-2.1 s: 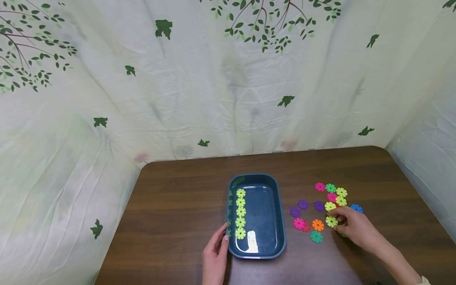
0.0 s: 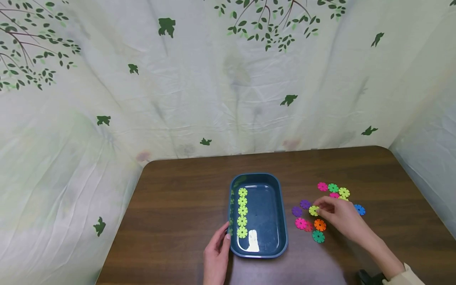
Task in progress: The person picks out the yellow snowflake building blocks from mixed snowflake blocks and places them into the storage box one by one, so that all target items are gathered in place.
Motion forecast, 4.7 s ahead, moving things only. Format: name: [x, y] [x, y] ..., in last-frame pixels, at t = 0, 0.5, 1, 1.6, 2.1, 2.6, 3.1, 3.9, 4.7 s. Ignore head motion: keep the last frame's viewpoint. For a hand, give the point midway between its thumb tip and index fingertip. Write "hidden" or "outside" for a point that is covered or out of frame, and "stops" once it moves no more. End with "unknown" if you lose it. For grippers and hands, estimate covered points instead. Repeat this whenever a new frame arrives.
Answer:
yellow snowflake block: [314, 211] [302, 204] [291, 205] [281, 205] [274, 211] [265, 209] [258, 210] [251, 220] [252, 227]
right hand: [309, 210] [297, 204] [285, 204] [274, 204] [266, 208] [258, 208] [249, 207] [242, 215] [243, 223]

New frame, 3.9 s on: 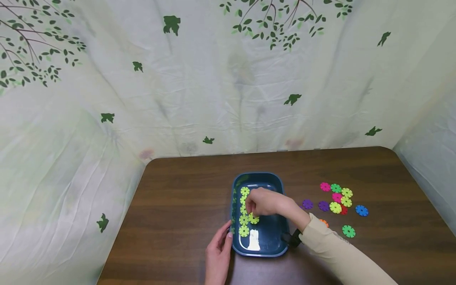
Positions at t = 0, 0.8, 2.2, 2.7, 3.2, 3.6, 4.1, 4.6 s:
yellow snowflake block: [254, 219] [255, 226] [256, 231] stops
right hand: [244, 214] [245, 222] [243, 213] [246, 212] [252, 212] [256, 210] [271, 207] [291, 202]

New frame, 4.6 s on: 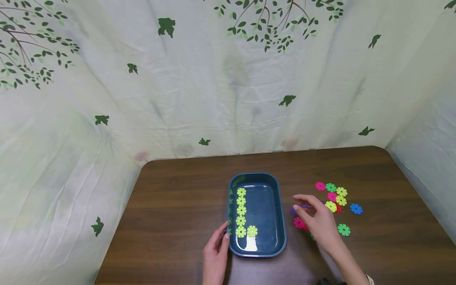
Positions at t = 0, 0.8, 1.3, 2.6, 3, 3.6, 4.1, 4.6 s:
yellow snowflake block: [331, 207] [331, 207] [330, 206] [331, 207] [330, 210] [328, 206] [320, 205] [308, 201]
right hand: [287, 202] [311, 200] [319, 200] [325, 207] [327, 208] [326, 207] [314, 202] [303, 198]

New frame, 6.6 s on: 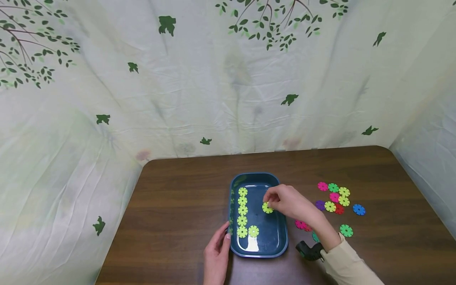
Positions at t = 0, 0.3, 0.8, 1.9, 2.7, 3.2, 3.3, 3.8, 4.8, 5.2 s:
yellow snowflake block: [268, 207] [263, 209] [256, 212] [253, 218] stops
right hand: [260, 204] [256, 205] [247, 207] [244, 214] [245, 212] [242, 205] [242, 204] [241, 206] [268, 209] [282, 210]

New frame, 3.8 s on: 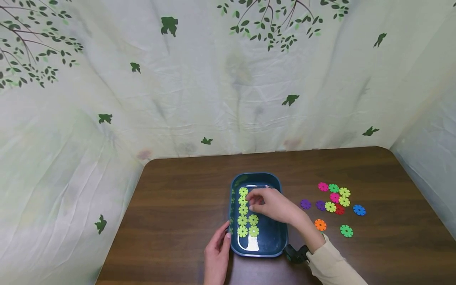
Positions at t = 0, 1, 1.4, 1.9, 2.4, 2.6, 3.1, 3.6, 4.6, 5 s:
yellow snowflake block: [331, 207] [331, 207] [331, 207] [331, 207] [331, 207] [331, 207] [331, 206] [330, 206] [329, 209] [320, 205]
right hand: [242, 205] [269, 209] [283, 209] [301, 210] [315, 209] [319, 208] [321, 207] [321, 207] [322, 207] [313, 203]

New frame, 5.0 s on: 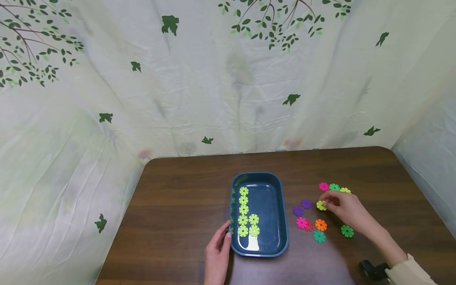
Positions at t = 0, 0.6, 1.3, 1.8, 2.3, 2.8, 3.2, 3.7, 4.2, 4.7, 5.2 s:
yellow snowflake block: [321, 205] [307, 200] [291, 197] [281, 198] [273, 200] [266, 200] [261, 204] [257, 204] [254, 206] stops
right hand: [314, 203] [300, 199] [284, 196] [272, 196] [265, 197] [257, 196] [253, 199] [249, 200] [246, 203] stops

